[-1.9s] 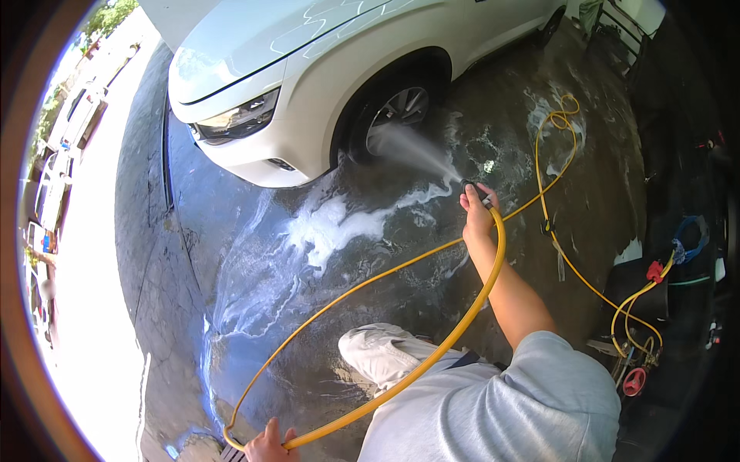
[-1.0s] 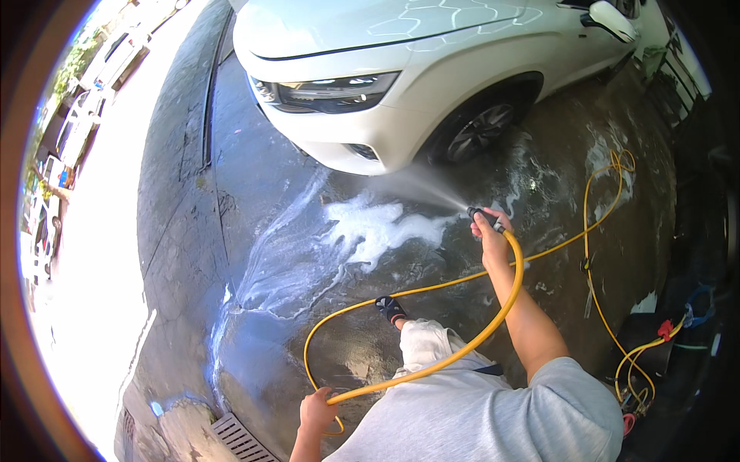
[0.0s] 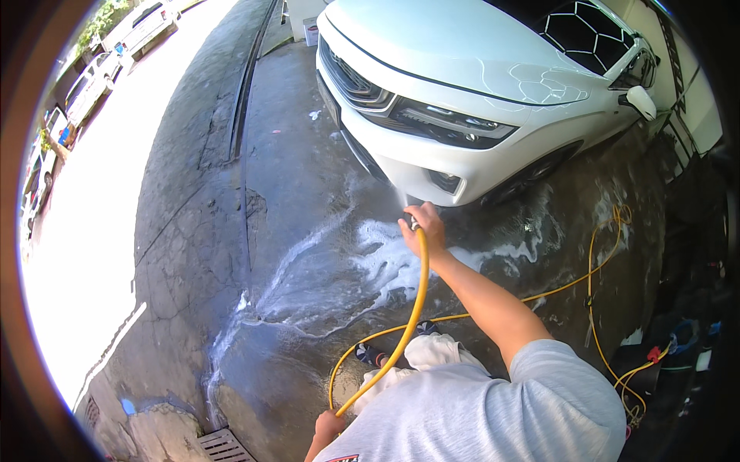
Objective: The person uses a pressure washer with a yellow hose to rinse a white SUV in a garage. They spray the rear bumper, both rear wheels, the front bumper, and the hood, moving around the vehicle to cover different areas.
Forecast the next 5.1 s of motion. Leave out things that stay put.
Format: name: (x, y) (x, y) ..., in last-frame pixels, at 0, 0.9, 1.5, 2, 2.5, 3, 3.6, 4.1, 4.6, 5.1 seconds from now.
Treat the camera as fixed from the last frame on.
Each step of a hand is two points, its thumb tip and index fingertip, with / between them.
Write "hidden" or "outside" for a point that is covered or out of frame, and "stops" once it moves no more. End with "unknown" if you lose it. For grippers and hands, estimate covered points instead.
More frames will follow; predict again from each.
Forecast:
black spray nozzle: (414, 219) (311, 209) (346, 209) (347, 204) (399, 194) (390, 237) (279, 205) (255, 199) (281, 163) (226, 126)
yellow hose: (407, 335) (348, 326) (347, 319) (313, 303) (305, 263) (274, 241) (223, 177) (215, 167) (234, 135) (212, 102)
left hand: (342, 415)/(340, 415) (340, 415)/(340, 415) (305, 405)/(302, 405) (214, 349)/(214, 348) (245, 189)/(244, 189) (305, 152)/(308, 150) (303, 130)/(306, 129) (306, 140)/(308, 143) (304, 118)/(305, 121) (288, 103)/(288, 105)
right hand: (403, 223)/(408, 213) (306, 224)/(311, 216) (338, 210)/(344, 202) (342, 209)/(348, 199) (402, 198)/(402, 194) (399, 241)/(398, 241) (276, 208)/(283, 210) (249, 200)/(257, 205) (274, 164)/(282, 168) (220, 124)/(226, 130)

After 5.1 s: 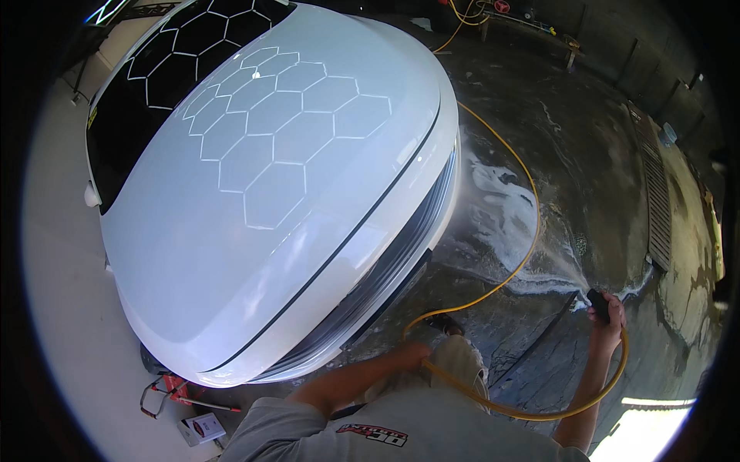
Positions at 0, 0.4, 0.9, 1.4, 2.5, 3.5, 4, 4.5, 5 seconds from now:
black spray nozzle: (599, 305) (573, 375) (550, 407) (520, 444) outside outside outside outside outside
yellow hose: (549, 417) outside outside outside outside outside outside outside outside
left hand: (422, 364)/(427, 360) (410, 394)/(413, 388) (394, 403)/(398, 399) (384, 417)/(382, 411) (337, 441)/(336, 438) (296, 451)/(302, 448) (288, 455)/(294, 455) outside outside
right hand: (610, 300)/(602, 296) (587, 374)/(579, 368) (556, 408)/(551, 398) (530, 447)/(525, 438) outside outside outside outside outside

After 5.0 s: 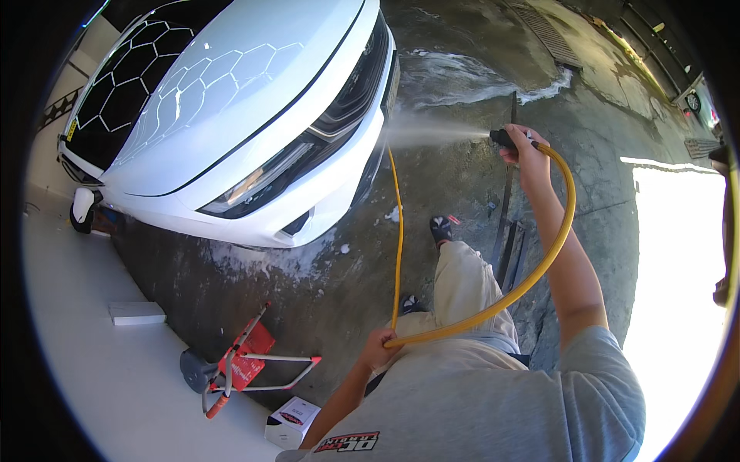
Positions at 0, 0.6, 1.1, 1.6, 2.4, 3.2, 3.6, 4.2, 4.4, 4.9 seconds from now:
black spray nozzle: (506, 139) (466, 156) (484, 183) (525, 182) (553, 227) (605, 234) (641, 293) (677, 356) (665, 389) (634, 461)
yellow hose: (520, 290) (468, 306) (464, 331) (499, 342) (392, 261) (568, 348) (597, 375) (630, 425) (622, 445) outside
left hand: (405, 342)/(392, 345) (359, 415)/(346, 425) (323, 409)/(312, 410) (381, 326)/(378, 332) (373, 266)/(365, 265) (508, 285)/(499, 290) (543, 364)/(530, 367) (584, 436)/(572, 436) (572, 461)/(561, 461) outside
right hand: (509, 127)/(506, 129) (466, 145)/(465, 146) (490, 171)/(487, 172) (535, 172)/(528, 171) (559, 225)/(553, 219) (614, 237)/(609, 227) (650, 298)/(646, 281) (684, 361)/(683, 345) (672, 392)/(673, 380) unknown

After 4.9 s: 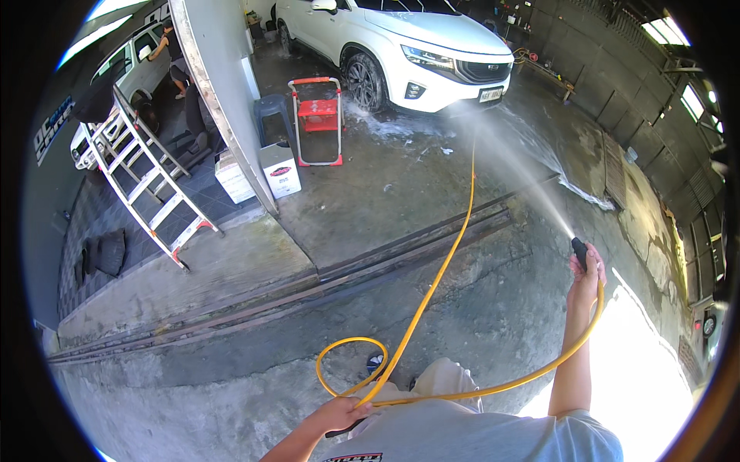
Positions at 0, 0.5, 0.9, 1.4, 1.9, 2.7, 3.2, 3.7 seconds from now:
black spray nozzle: (580, 253) (542, 325) (477, 392) (498, 437) (501, 289) (494, 134) (456, 93) (440, 76)
yellow hose: (509, 385) outside outside outside (449, 435) (459, 233) (440, 163) (435, 113)
left hand: (371, 407)/(360, 414) outside outside (214, 447)/(199, 429) (366, 441)/(354, 411) (346, 261)/(338, 265) (344, 203)/(345, 196) (317, 119)/(309, 117)
right hand: (592, 250)/(588, 243) (551, 322)/(549, 311) (487, 394)/(489, 379) (508, 442)/(511, 424) (511, 287)/(510, 276) (501, 126)/(499, 128) (461, 89)/(460, 90) (442, 72)/(442, 74)

